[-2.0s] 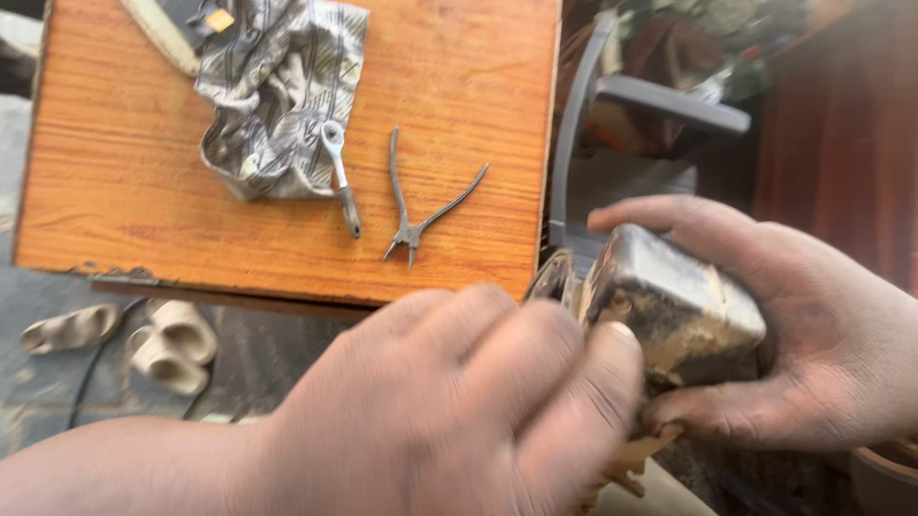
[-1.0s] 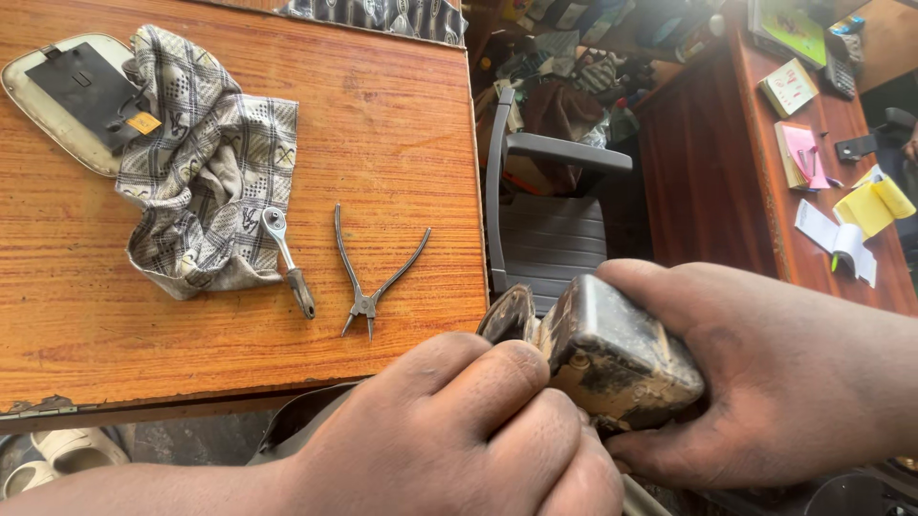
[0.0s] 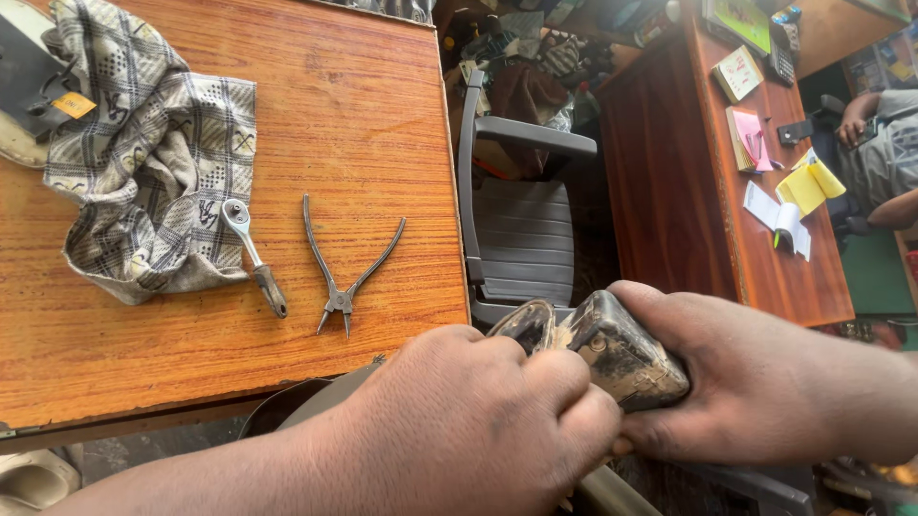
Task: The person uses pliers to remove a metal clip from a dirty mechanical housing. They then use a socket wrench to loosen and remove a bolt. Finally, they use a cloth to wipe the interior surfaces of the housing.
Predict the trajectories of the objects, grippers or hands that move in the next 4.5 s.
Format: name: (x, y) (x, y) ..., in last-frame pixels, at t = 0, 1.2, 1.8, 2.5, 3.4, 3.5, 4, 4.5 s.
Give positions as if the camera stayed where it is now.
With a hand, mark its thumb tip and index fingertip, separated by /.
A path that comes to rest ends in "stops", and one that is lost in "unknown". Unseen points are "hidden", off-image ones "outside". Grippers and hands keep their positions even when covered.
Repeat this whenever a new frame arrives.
dirty black mechanical housing: (595, 358) (537, 393) (594, 356) (556, 348) (603, 383) (592, 381) (564, 378) (542, 372)
left hand: (553, 456)/(550, 420) (556, 349)/(531, 330) (549, 402)/(546, 359) (516, 449)/(508, 405) (487, 479)/(490, 455) (490, 480)/(489, 454) (494, 478)/(491, 456) (490, 470)/(481, 451)
right hand: (611, 438)/(580, 344) (610, 317)/(601, 238) (606, 376)/(609, 267) (557, 472)/(591, 281) (595, 324)/(591, 313) (590, 320)/(567, 317) (554, 309)/(511, 321) (598, 325)/(534, 306)

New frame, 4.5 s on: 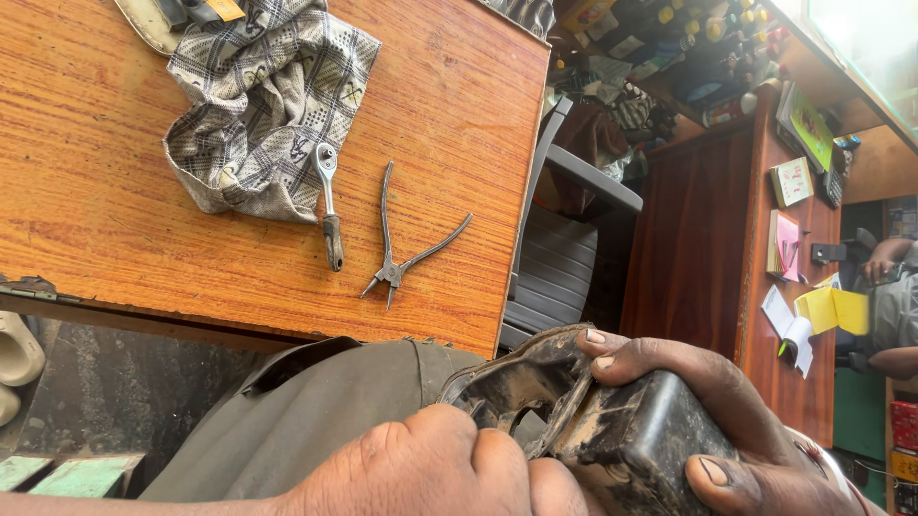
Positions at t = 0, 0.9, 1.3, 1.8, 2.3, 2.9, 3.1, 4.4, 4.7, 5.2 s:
dirty black mechanical housing: (585, 427) (584, 420) (594, 433) (601, 428) (587, 423) (600, 432) (605, 433) (537, 436) (553, 442) (596, 423)
small silver screwdriver bit: hidden hidden hidden hidden hidden hidden hidden (589, 297) (596, 359) (609, 483)
left hand: (513, 509)/(510, 488) (538, 495)/(498, 463) (541, 499)/(515, 470) (533, 491)/(527, 468) (539, 490)/(544, 467) (536, 513)/(557, 483) (530, 503)/(531, 475) (581, 316)/(576, 331) (580, 329)/(588, 339) (595, 494)/(610, 484)
right hand: (666, 404)/(585, 359) (698, 414)/(616, 357) (677, 503)/(681, 474) outside/(665, 415) outside/(619, 401) (706, 432)/(661, 389) (701, 457)/(663, 393) (593, 505)/(571, 403) outside/(584, 407) outside/(628, 423)

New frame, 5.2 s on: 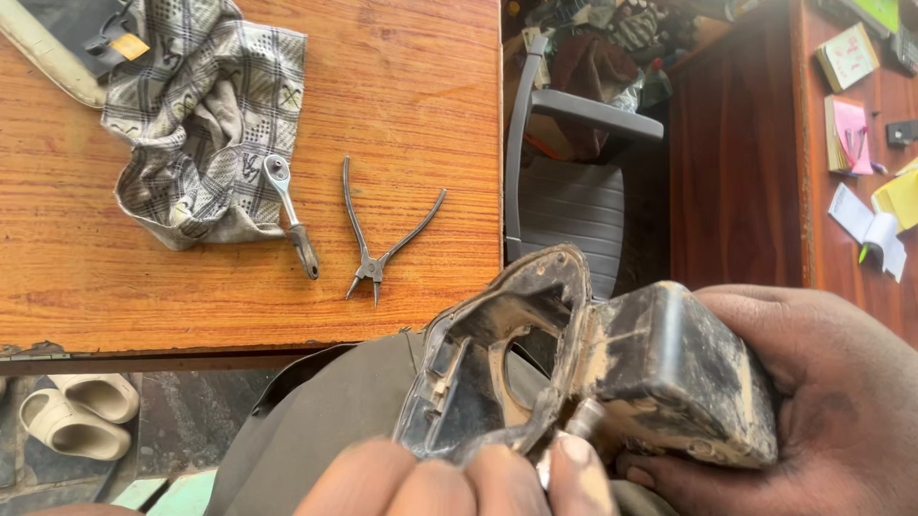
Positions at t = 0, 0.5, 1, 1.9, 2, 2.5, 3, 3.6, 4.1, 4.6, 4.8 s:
dirty black mechanical housing: (574, 373) (553, 389) (580, 364) (568, 365) (564, 374) (564, 382) (539, 375) (540, 370) (523, 345) (502, 307) (454, 323)
small silver screwdriver bit: (571, 434) hidden hidden hidden hidden hidden hidden hidden (553, 430) (477, 495) (381, 426)
left hand: (563, 447)/(565, 436) (566, 460)/(561, 458) (578, 451)/(572, 453) (545, 462)/(531, 453) (543, 434)/(528, 448) (496, 445)/(464, 460) (534, 436)/(464, 453) (508, 442)/(509, 435) (524, 423)/(508, 404) outside/(476, 429) (326, 464)/(421, 389)
right hand: (642, 476)/(609, 366) (629, 491)/(599, 386) (646, 471)/(613, 365) (597, 479)/(559, 392) (592, 477)/(562, 392) (618, 473)/(577, 367) (590, 479)/(548, 369) (572, 471)/(537, 393) (573, 445)/(529, 367) (533, 373)/(546, 247) (498, 363)/(526, 274)

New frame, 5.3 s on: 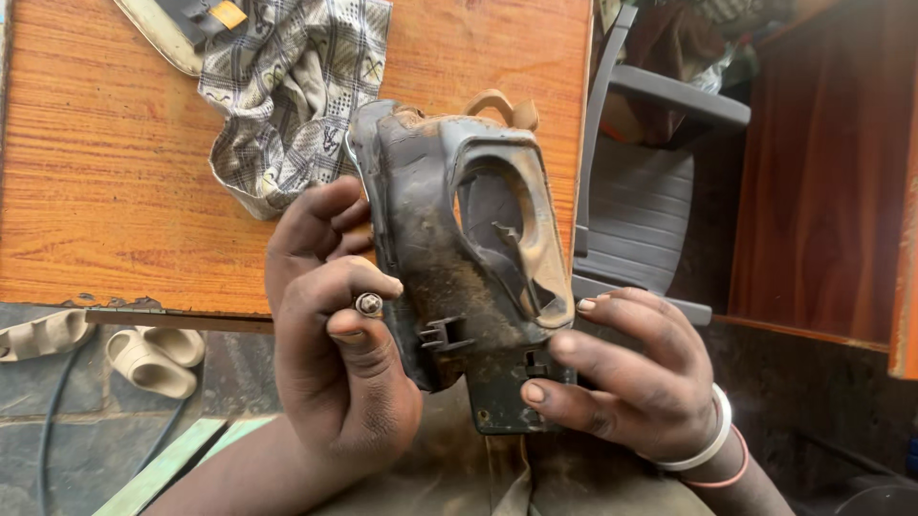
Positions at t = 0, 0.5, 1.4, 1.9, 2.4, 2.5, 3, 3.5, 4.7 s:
dirty black mechanical housing: (470, 258) (488, 330) (522, 350) (528, 352) (513, 357) (507, 351) (536, 294) (570, 327) (562, 337)
small silver screwdriver bit: (369, 304) (388, 248) (580, 415) (592, 418) (594, 417) (599, 407) (583, 340) (494, 228) (551, 231)
left hand: (348, 319)/(395, 276) (374, 253)/(383, 232) (526, 464)/(559, 390) (540, 468)/(559, 409) (557, 450)/(584, 394) (560, 453)/(574, 396) (556, 377)/(575, 331) (465, 253)/(495, 209) (537, 232)/(550, 224)
right hand: (540, 384)/(526, 391) (566, 412)/(581, 358) (576, 451)/(604, 309) (568, 472)/(600, 328) (545, 456)/(609, 332) (543, 454)/(612, 326) (548, 375)/(632, 284) (657, 398)/(696, 362) (638, 386)/(670, 311)

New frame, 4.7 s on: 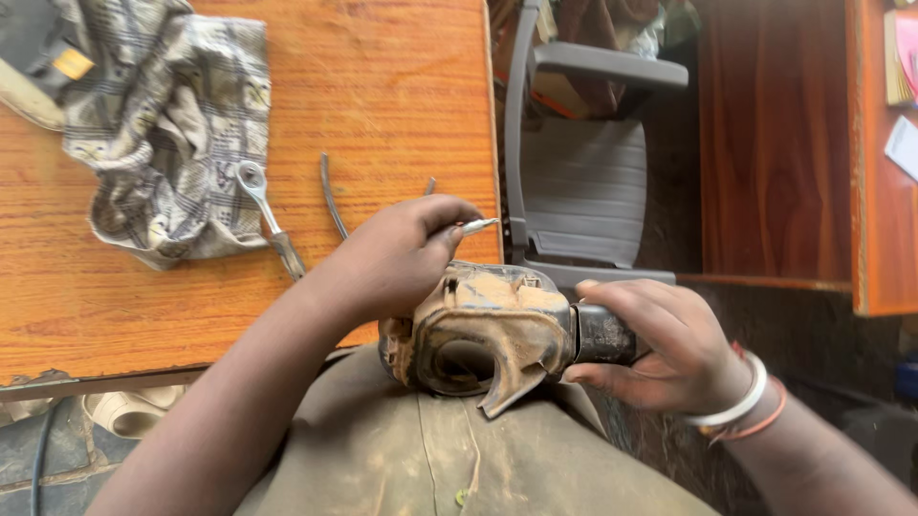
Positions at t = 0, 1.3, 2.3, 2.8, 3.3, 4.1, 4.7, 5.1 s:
dirty black mechanical housing: (495, 333) (494, 329) (489, 277) (459, 276) (427, 277) (407, 264) (404, 259) (408, 228)
dark metal circlip pliers: (351, 236) (351, 236) (351, 236) (337, 191) (351, 302) (380, 201) (402, 235) (386, 219)
small silver screwdriver bit: (476, 226) (477, 304) hidden hidden hidden hidden hidden (382, 178)
left hand: (459, 230)/(476, 219) (426, 346)/(469, 289) (343, 253)/(374, 240) (333, 186)/(330, 186) (387, 281)/(373, 269) (401, 217)/(371, 215) (409, 238)/(378, 245) (409, 203)/(415, 205)
right hand: (572, 372)/(591, 291) (548, 394)/(560, 302) (584, 285)/(569, 248) (541, 302)/(530, 238) (482, 265)/(452, 219) (464, 230)/(418, 192) (448, 224)/(416, 192) (434, 197)/(420, 139)

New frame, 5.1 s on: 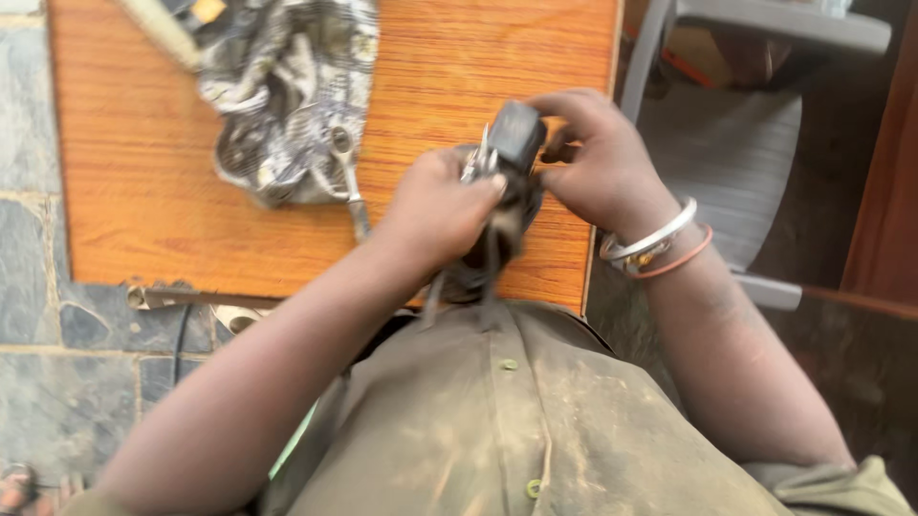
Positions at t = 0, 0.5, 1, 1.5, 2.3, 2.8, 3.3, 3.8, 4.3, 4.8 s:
dirty black mechanical housing: (499, 208) (496, 199) (516, 188) (525, 182) (511, 172) (519, 164) (551, 215) (707, 287) (562, 275) (553, 208)
dark metal circlip pliers: (480, 215) (472, 193) (498, 165) (513, 157) (547, 160) (571, 165) (588, 176) (581, 196) (575, 214) (569, 165)
small silver screwdriver bit: (480, 152) (485, 147) hidden hidden hidden (500, 156) (539, 114) (521, 146) (503, 178) (514, 191)
left hand: (504, 183)/(510, 185) (520, 143)/(536, 149) (499, 206)/(486, 150) (524, 225)/(511, 169) (486, 174)/(492, 149) (491, 163)/(504, 157) (535, 123)/(538, 108) (680, 200)/(659, 188) (508, 197)/(497, 176) (498, 234)/(499, 188)
right hand: (532, 177)/(527, 111) (506, 249)/(499, 156) (544, 227)/(557, 134) (587, 193)/(556, 122) (601, 205)/(580, 134) (616, 198)/(590, 138) (646, 211)/(611, 159) (801, 256)/(762, 237) (623, 245)/(576, 221) (597, 212)/(570, 182)

